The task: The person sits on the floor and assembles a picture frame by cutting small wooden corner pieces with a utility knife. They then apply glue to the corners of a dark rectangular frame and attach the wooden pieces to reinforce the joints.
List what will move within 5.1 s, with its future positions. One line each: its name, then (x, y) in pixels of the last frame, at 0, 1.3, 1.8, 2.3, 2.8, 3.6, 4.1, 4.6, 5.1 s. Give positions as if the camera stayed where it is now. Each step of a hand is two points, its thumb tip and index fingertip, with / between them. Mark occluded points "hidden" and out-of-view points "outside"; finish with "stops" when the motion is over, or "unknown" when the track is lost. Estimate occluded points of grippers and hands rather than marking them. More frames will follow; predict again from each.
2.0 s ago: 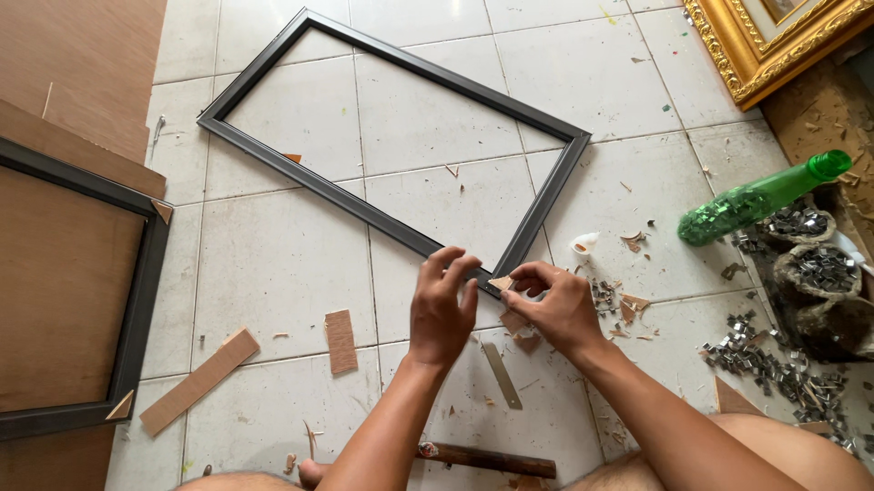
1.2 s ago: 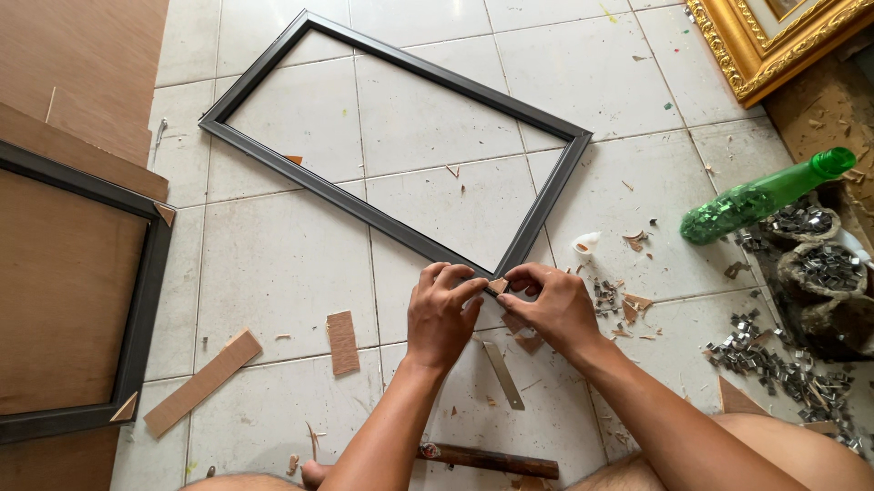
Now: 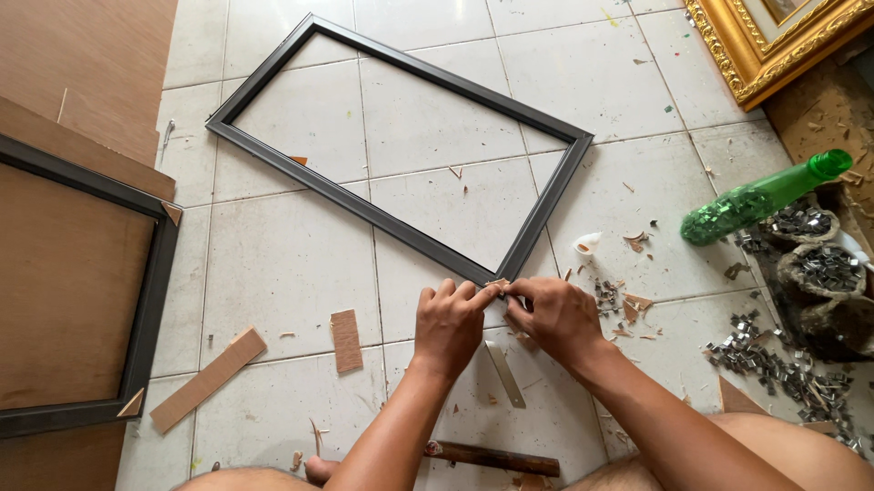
dark rectangular picture frame: (402, 151) (402, 151) (402, 151) (402, 151) (370, 167) (375, 184) (365, 176) (362, 186) (444, 163)
small triangular wooden corner piece: (501, 285) (501, 284) (501, 283) (496, 291) (524, 281) (527, 296) (529, 286) (512, 307) (378, 312)
left hand: (475, 306)/(497, 290) (477, 304)/(497, 286) (480, 307)/(499, 286) (475, 300)/(489, 260) (506, 293)/(514, 254) (532, 330)/(505, 285) (516, 322)/(504, 274) (507, 305)/(490, 293) (384, 302)/(400, 296)
right hand: (510, 294)/(507, 295) (532, 294)/(513, 262) (529, 289)/(525, 276) (528, 270)/(527, 310) (553, 259)/(508, 274) (544, 293)/(531, 305) (563, 287)/(532, 300) (551, 287)/(517, 299) (628, 212)/(597, 208)

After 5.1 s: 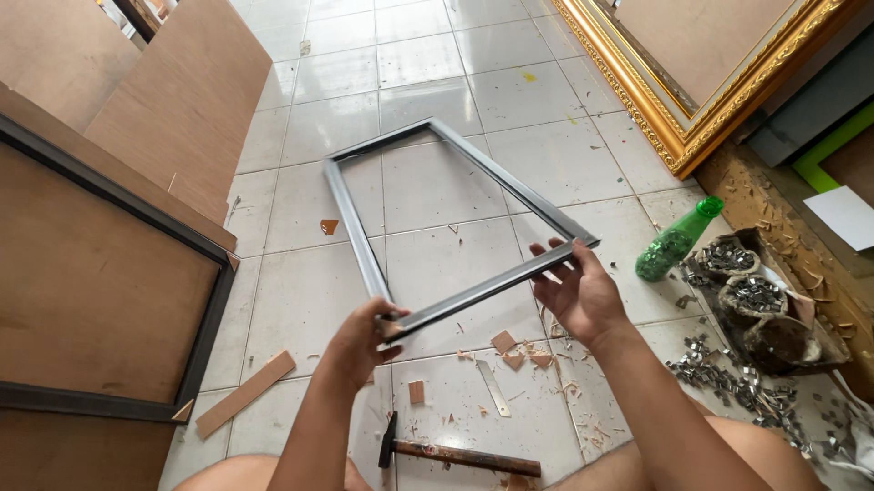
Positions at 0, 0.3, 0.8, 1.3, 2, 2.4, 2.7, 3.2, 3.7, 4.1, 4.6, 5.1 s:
dark rectangular picture frame: (444, 218) (442, 202) (430, 200) stops
small triangular wooden corner piece: (391, 329) (352, 296) (323, 278) (326, 268) stops
small triangular wooden corner piece: (513, 360) (513, 360) (513, 360) (513, 360) (478, 361) (450, 365) (452, 365) (455, 373) stops
flat metal utility knife blade: (493, 387) (493, 387) (493, 387) (493, 387) (493, 387) (484, 371) (492, 376) (475, 368) (469, 380) (467, 381) (478, 375) (474, 381)
left hand: (395, 311)/(408, 312) (338, 316)/(378, 318) (431, 288)/(417, 289) (438, 303)/(412, 294) (461, 368)/(470, 364) (447, 374)/(446, 358) (452, 372)/(453, 366) (452, 380)/(451, 376) stops
right hand: (574, 243)/(554, 243) (545, 259)/(530, 258) (490, 288)/(496, 311) (490, 313)/(492, 314) (472, 359)/(474, 370) (476, 387)/(484, 386) (494, 397)/(498, 376) (482, 386)/(484, 385) (476, 392)/(465, 382) (479, 393)/(463, 387) (486, 386)/(473, 370) (481, 394)/(471, 379)

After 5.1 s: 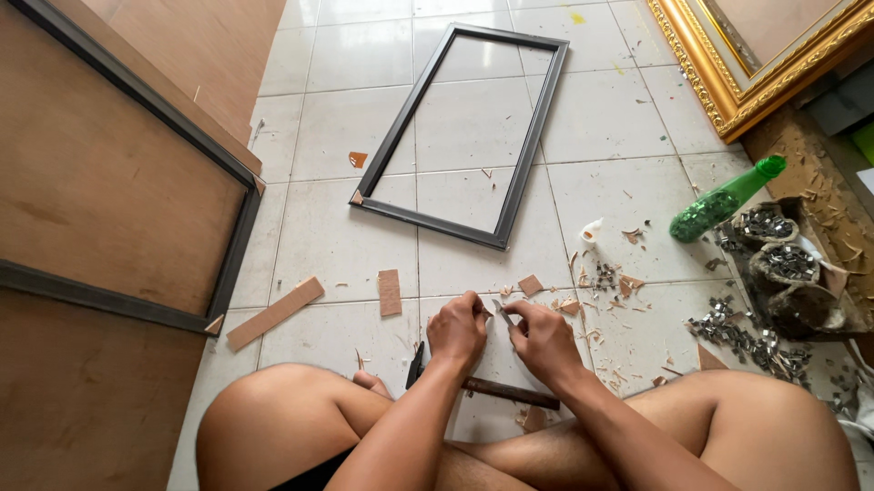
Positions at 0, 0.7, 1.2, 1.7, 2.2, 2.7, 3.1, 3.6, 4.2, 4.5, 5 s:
small triangular wooden corner piece: (486, 312) (485, 313) (481, 309) (481, 308) (482, 309) (480, 306) (481, 308) (478, 304) (482, 304) (504, 295) (506, 298)
flat metal utility knife blade: (504, 315) (504, 315) (496, 317) hidden hidden hidden (488, 312) (489, 307) (498, 311) (520, 308) (515, 312)
left hand: (480, 314)/(480, 313) (485, 316)/(481, 322) (477, 314)/(484, 322) (476, 310)/(485, 318) (477, 311)/(486, 317) (476, 310)/(484, 315) (476, 311)/(483, 317) (475, 310)/(481, 315) (478, 307)/(488, 314) (498, 293)/(508, 305) (511, 301)/(502, 297)
right hand: (512, 326)/(503, 312) (514, 328)/(503, 310) (517, 327)/(499, 318) (515, 325)/(501, 323) (515, 323)/(499, 323) (515, 320)/(496, 320) (512, 320)/(490, 318) (504, 315)/(492, 314) (508, 315)/(499, 312) (517, 298)/(515, 294) (509, 310)/(506, 314)

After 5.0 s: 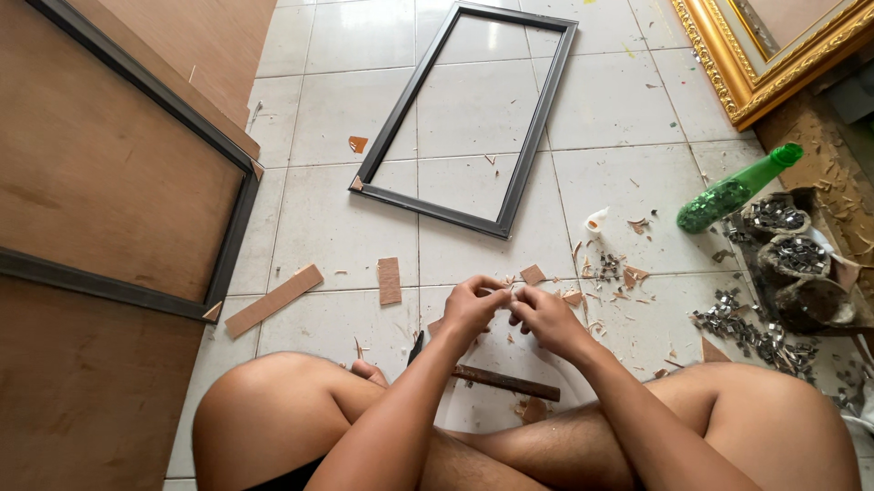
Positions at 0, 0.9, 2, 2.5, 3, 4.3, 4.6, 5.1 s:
small triangular wooden corner piece: (508, 292) (476, 301) (478, 304) (478, 305) (478, 306) (480, 303) (490, 271) (466, 257)
flat metal utility knife blade: (517, 306) (508, 311) hidden hidden hidden (498, 304) (529, 323) (529, 323)
left hand: (513, 295)/(504, 291) (471, 306)/(482, 313) (472, 302)/(481, 311) (473, 305)/(482, 313) (469, 303)/(480, 311) (474, 301)/(484, 311) (502, 267)/(503, 279) (473, 262)/(476, 273)
right hand: (511, 304)/(508, 309) (523, 324)/(524, 322) (503, 317)/(496, 317) (502, 320)/(495, 319) (501, 317)/(494, 319) (503, 319)/(498, 313) (524, 282)/(527, 282) (495, 247)/(480, 217)

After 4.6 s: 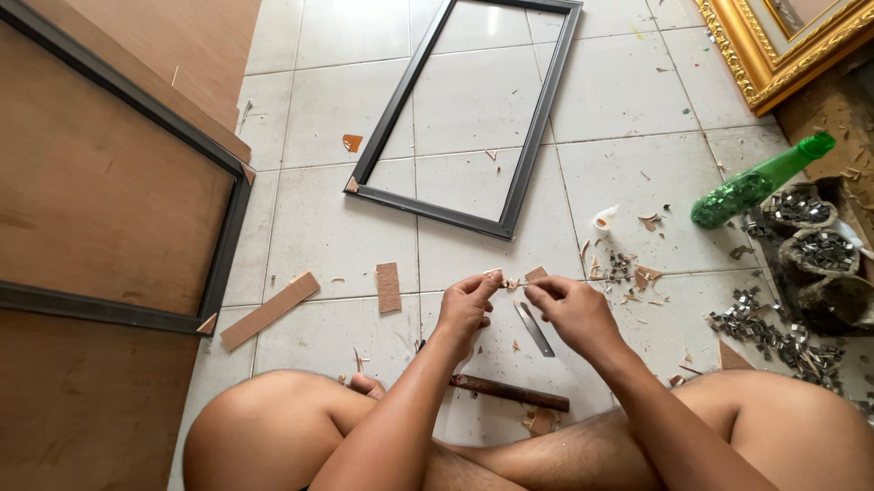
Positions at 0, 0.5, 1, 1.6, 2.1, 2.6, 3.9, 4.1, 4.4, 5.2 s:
dark rectangular picture frame: (470, 110) (465, 106) (459, 138) (468, 130) stops
small triangular wooden corner piece: (352, 185) (347, 185) (329, 210) (347, 200) stops
small triangular wooden corner piece: (492, 276) (466, 261) (469, 263) (481, 259) (491, 256) (481, 253) (477, 259) (477, 259) (479, 250) (495, 258)
flat metal utility knife blade: (534, 329) (534, 329) (534, 329) (534, 329) (534, 329) (519, 307) (509, 276) (516, 288) (519, 300) (519, 300)
left hand: (503, 272)/(505, 283) (473, 266)/(476, 278) (466, 268)/(463, 276) (466, 292)/(462, 266) (487, 262)/(484, 254) (474, 259)/(484, 256) (475, 269)/(479, 264) (475, 267)/(479, 261) (478, 254)/(483, 246) (480, 257)/(479, 251)
right hand: (527, 289)/(531, 288) (496, 249)/(480, 217) (504, 285)/(494, 278) (516, 274)/(511, 296) (507, 268)/(505, 259) (519, 317)/(528, 305) (509, 273)/(505, 256) (516, 285)/(515, 271) (511, 262)/(515, 260) (503, 251)/(501, 256)

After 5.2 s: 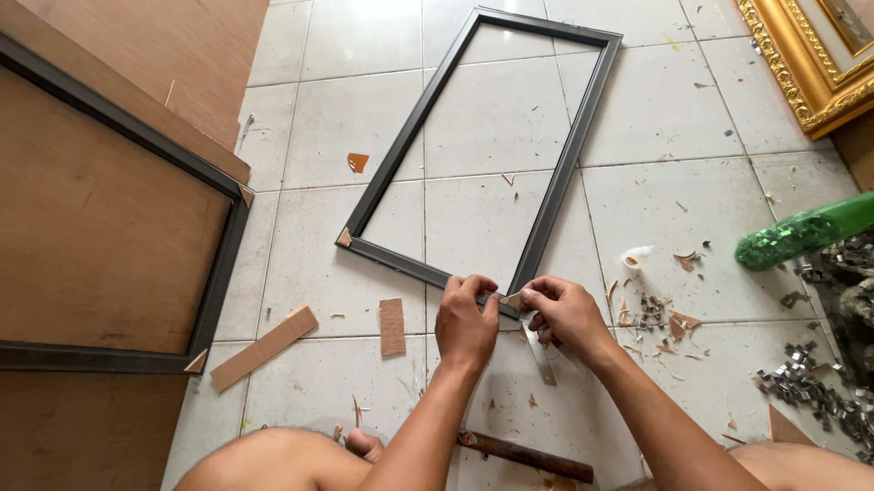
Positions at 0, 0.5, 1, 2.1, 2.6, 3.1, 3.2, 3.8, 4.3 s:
flat metal utility knife blade: (539, 353) (539, 353) (534, 332) (550, 310) (547, 305) (541, 313) (543, 307) (541, 354) (541, 365)
left hand: (495, 299)/(494, 292) (514, 299)/(514, 296) (507, 326)/(502, 321) (519, 373)/(522, 356) (515, 372)/(517, 357) (513, 377)/(514, 356) (515, 378)/(516, 357) (514, 360)/(512, 352) (510, 335)/(510, 328)
right hand: (522, 293)/(519, 297) (519, 292)/(516, 296) (550, 350)/(546, 339) (550, 314)/(545, 298) (545, 309)/(543, 291) (540, 310)/(539, 290) (544, 304)/(543, 284) (543, 355)/(542, 344) (557, 328)/(546, 317)

